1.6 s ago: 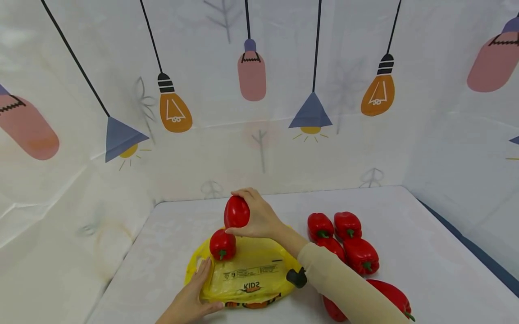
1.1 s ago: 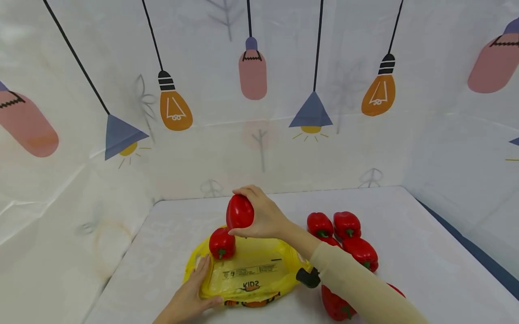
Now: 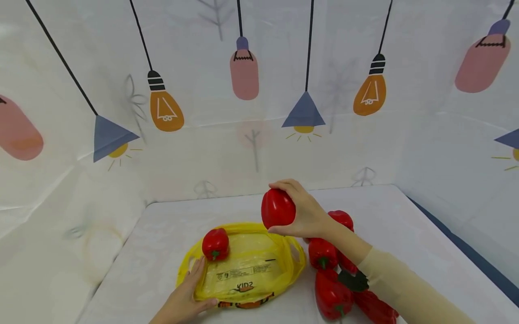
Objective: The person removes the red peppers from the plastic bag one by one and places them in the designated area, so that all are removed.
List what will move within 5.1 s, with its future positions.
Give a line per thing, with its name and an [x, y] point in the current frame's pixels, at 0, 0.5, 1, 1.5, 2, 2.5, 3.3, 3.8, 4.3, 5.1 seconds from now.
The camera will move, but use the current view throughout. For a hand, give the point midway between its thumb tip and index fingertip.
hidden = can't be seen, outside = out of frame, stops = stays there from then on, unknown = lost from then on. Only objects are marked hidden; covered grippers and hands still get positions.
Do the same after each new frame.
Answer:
red bell pepper: [278, 209] [305, 211] [328, 214] [357, 211] [375, 212] [377, 225] [372, 238] stops
right hand: [270, 209] [298, 211] [321, 213] [353, 211] [370, 213] [374, 224] [367, 234] [370, 223] [344, 218] [295, 219]

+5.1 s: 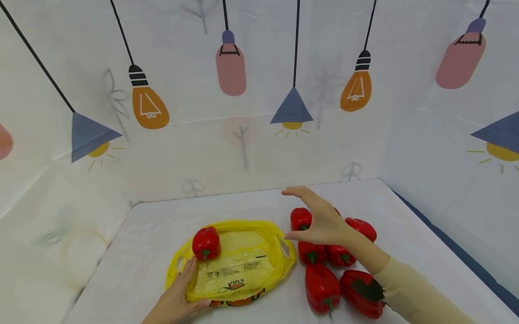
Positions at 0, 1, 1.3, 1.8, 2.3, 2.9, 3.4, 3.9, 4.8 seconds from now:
red bell pepper: [206, 243] [206, 243] [206, 243] [206, 243] [206, 243] [205, 244] [204, 244] [199, 232] [222, 214]
right hand: [285, 217] [231, 228] [216, 227] [201, 227] [194, 226] [195, 239] [196, 245] [190, 233] [214, 215]

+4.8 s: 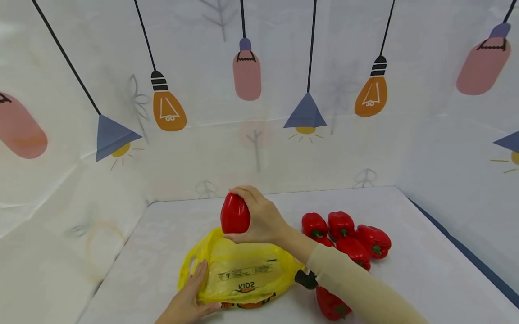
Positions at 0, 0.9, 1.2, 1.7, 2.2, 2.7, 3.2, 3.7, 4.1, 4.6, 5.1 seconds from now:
red bell pepper: [235, 214] [282, 207] [291, 207] [304, 211] [323, 216] [336, 217] [349, 220] [367, 224] [383, 231] [405, 264] [397, 275]
right hand: [227, 215] [274, 209] [283, 209] [297, 212] [315, 216] [329, 217] [344, 220] [362, 224] [377, 233] [401, 272] [393, 284]

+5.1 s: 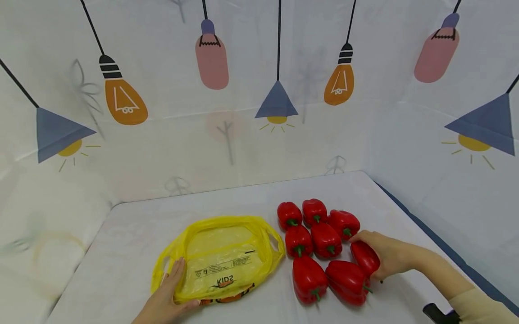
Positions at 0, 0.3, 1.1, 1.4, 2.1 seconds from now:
right hand: [363, 265] [361, 264] [360, 257] [352, 247] [301, 231]

